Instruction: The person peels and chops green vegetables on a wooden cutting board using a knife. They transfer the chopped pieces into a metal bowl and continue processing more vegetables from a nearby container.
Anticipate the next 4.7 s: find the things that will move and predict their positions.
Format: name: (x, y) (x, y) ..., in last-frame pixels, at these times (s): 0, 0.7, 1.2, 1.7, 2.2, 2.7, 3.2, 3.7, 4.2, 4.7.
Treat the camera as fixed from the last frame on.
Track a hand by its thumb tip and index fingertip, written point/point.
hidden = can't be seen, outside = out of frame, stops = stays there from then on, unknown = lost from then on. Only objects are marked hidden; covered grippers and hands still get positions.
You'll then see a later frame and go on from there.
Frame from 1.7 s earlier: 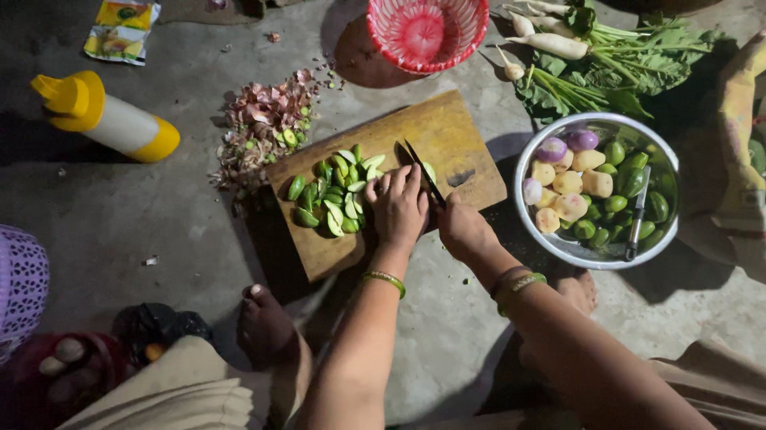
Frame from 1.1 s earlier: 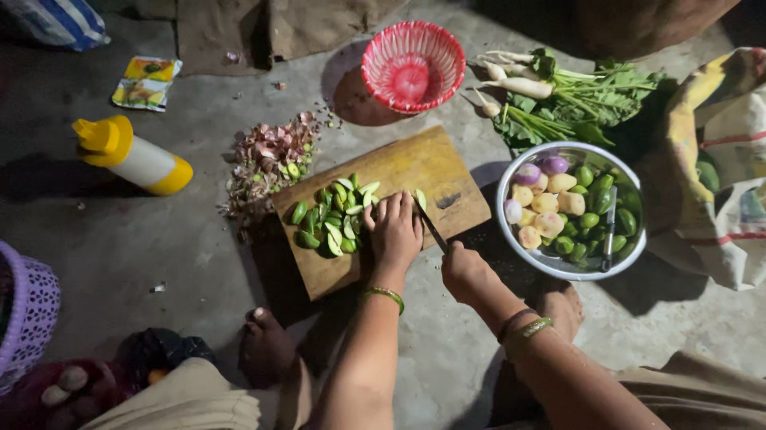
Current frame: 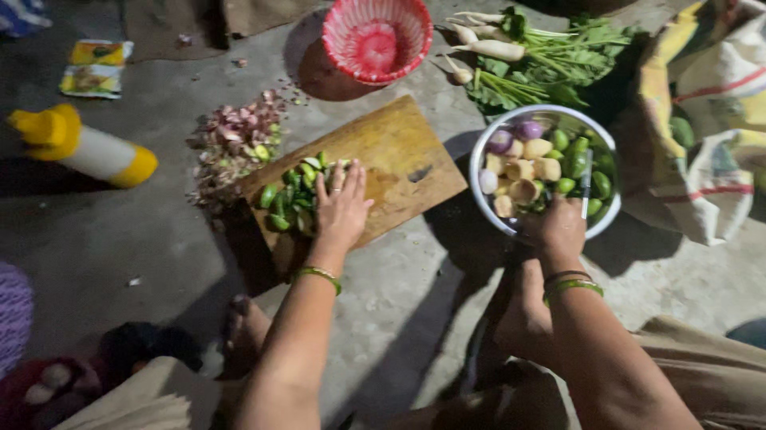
black-handled kitchen knife: (498, 172) (423, 142) (393, 183) (377, 186) (380, 191) (385, 195) (385, 195) (389, 205) stops
small green gourd: (539, 205) (416, 185) (374, 192) (368, 192) (370, 193) (374, 191) (378, 184) stops
left hand: (373, 202)/(362, 168) (375, 205)/(367, 173) (378, 203)/(368, 187) (376, 200)/(368, 194) (367, 203)/(368, 199) (372, 198)/(368, 190) (377, 195)/(369, 181) (373, 194)/(365, 182) (373, 203)/(367, 183) (374, 203)/(368, 197)
right hand: (530, 214)/(552, 203) (412, 195)/(421, 178) (395, 214)/(404, 216) (390, 218)/(405, 224) (390, 221)/(404, 226) (395, 226)/(408, 230) (396, 223)/(407, 227) (398, 237)/(408, 235) (395, 237)/(406, 238) (394, 231)/(407, 234)

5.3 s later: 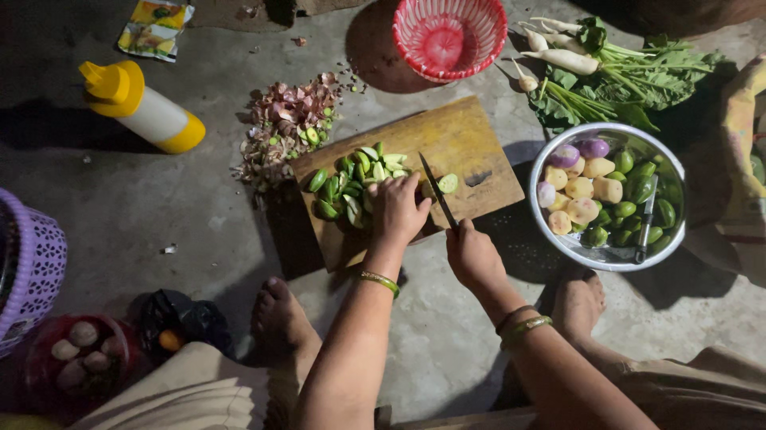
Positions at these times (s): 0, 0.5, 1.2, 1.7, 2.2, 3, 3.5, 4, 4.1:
black-handled kitchen knife: (442, 201) (440, 197) (434, 199) (464, 195) (454, 194) stops
small green gourd: (434, 185) (436, 186) (441, 188) (453, 186) (446, 186) (452, 189) stops
left hand: (429, 200)/(421, 181) (428, 199)/(424, 183) (431, 201)/(423, 181) (446, 196)/(453, 173) (446, 200)/(446, 180) (445, 201)/(444, 187) (444, 201)/(445, 184) stops
right hand: (449, 231)/(460, 236) (447, 229)/(459, 232) (442, 227)/(453, 230) (462, 222)/(471, 226) stops

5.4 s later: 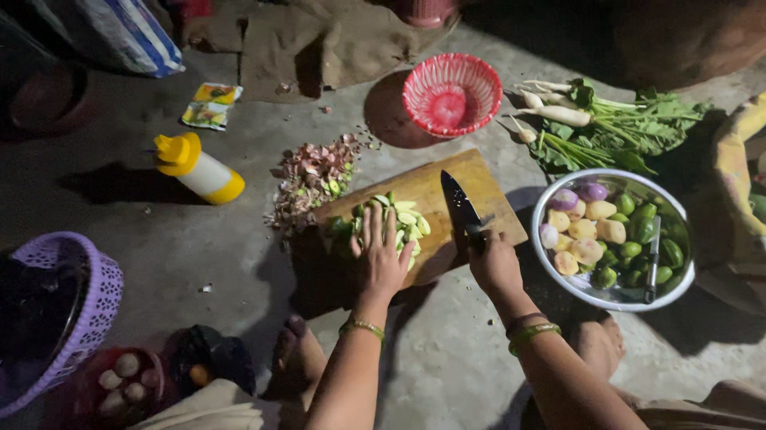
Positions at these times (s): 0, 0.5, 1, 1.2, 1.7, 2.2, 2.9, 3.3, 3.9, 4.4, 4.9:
black-handled kitchen knife: (468, 215) (462, 208) (451, 224) (435, 196) (446, 223) stops
shallow steel bowl: hidden hidden hidden hidden (214, 252) (260, 308) (293, 311) (296, 314) (294, 314) (304, 311) (298, 306)
pile of chopped green gourd pieces: (381, 227) (365, 231) (365, 231) (365, 231) (365, 231) (365, 231) (345, 232) (345, 234) (364, 235) (357, 238) (347, 252)
left hand: (414, 241)/(393, 209) (160, 23)/(140, 24) unknown
right hand: (471, 247)/(484, 235) (461, 219)/(471, 206) (433, 195)/(440, 186) (409, 204)/(421, 187) (371, 264)/(389, 214) (342, 279)/(355, 248) (311, 311)/(303, 296) (283, 291)/(275, 280) (301, 304)/(285, 282) (312, 257)/(311, 235) (294, 293)/(287, 281)

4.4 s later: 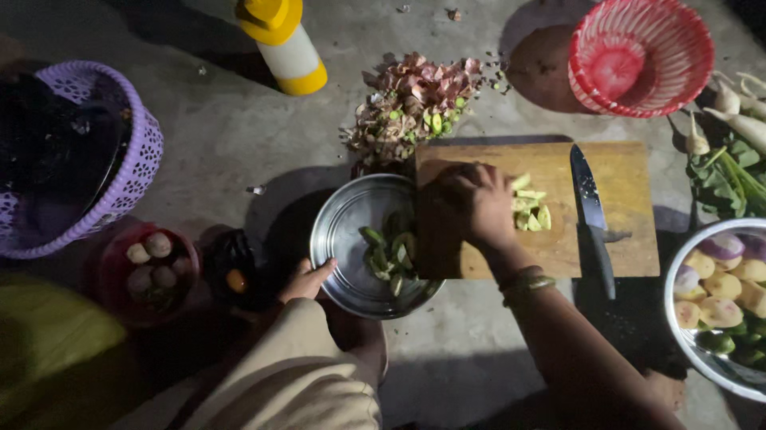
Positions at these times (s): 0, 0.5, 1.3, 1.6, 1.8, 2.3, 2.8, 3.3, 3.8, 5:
black-handled kitchen knife: (592, 220) (592, 220) (592, 220) (592, 220) (592, 220) (592, 220) (616, 223) (728, 263) outside (567, 187)
shallow steel bowl: (381, 246) (377, 239) (382, 244) (382, 245) (382, 244) (365, 232) (389, 218) (374, 214) stops
pile of chopped green gourd pieces: (497, 201) (481, 212) (389, 244) (395, 237) stops
left hand: (333, 262)/(322, 269) (331, 254)/(325, 258) (332, 263)/(330, 261) (335, 261)/(329, 268) (337, 258)/(333, 262) (323, 238)/(323, 241) (336, 202)/(316, 186) (391, 144)/(394, 81) (593, 298)/(605, 254) (521, 221)/(521, 194)
right hand: (439, 204)/(445, 179) (406, 235)/(405, 221) (381, 272)/(384, 244) (474, 180)/(479, 162) (419, 223)/(428, 203) (487, 212)/(495, 199) (601, 255)/(625, 245) (672, 267)/(692, 265) outside (538, 230)/(545, 226)

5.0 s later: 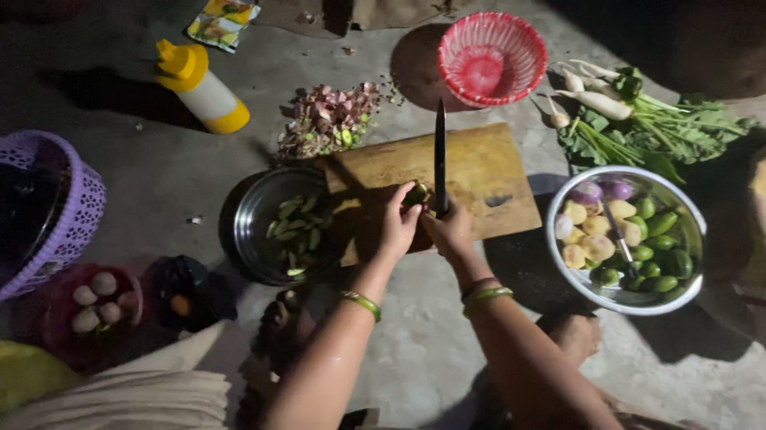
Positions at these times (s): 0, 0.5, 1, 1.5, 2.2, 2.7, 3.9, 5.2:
black-handled kitchen knife: (440, 173) (425, 193) (420, 192) (422, 194) (424, 222) (414, 221) (402, 205) (444, 201)
small green gourd: (418, 195) (415, 192) (408, 191) (413, 194) (409, 191) (402, 194) (400, 190) (431, 186)
left hand: (416, 210)/(411, 187) (418, 203)/(412, 192) (411, 200)/(407, 196) (407, 203)/(407, 189) (406, 197)/(403, 185) (392, 195)/(388, 182) (391, 190)/(384, 179) (432, 200)/(426, 175)
right hand: (422, 213)/(428, 209) (430, 226)/(438, 233) (427, 225)/(441, 230) (428, 226)/(440, 229) (432, 253)/(444, 258) (420, 254)/(431, 258) (410, 235)/(420, 237) (448, 234)/(459, 238)

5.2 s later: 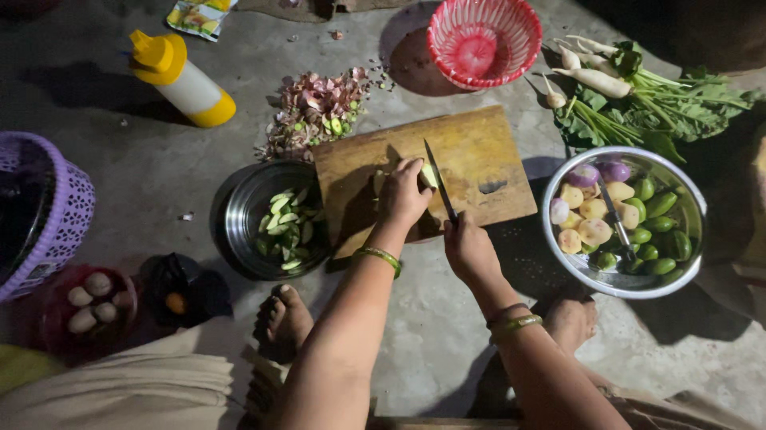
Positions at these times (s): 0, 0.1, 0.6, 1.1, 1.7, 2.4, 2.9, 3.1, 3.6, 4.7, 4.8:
black-handled kitchen knife: (442, 189) (438, 190) (436, 187) (436, 188) (489, 191) (617, 209) (654, 224) (589, 211) (434, 179) (426, 192) (426, 192)
small green gourd: (427, 174) (428, 176) (432, 175) (432, 173) (437, 171) (293, 189) hidden hidden hidden hidden hidden
small green gourd: hidden hidden hidden hidden hidden hidden (620, 244) (510, 182) (417, 188) stops
left hand: (429, 189)/(421, 163) (427, 189)/(423, 164) (425, 187)/(425, 168) (429, 188)/(425, 163) (449, 177)/(444, 158) (311, 191)/(286, 181) (398, 186)/(387, 165) (407, 189)/(402, 171) (408, 195)/(413, 180) stops
right hand: (447, 222)/(458, 226) (443, 222)/(456, 225) (442, 220)/(455, 223) (441, 219)/(454, 222) (483, 219)/(491, 229) (582, 219)/(602, 216) (600, 236)/(633, 238) (500, 193)/(518, 183) (425, 214)/(436, 218) (431, 220)/(439, 233) (430, 219)/(438, 233)

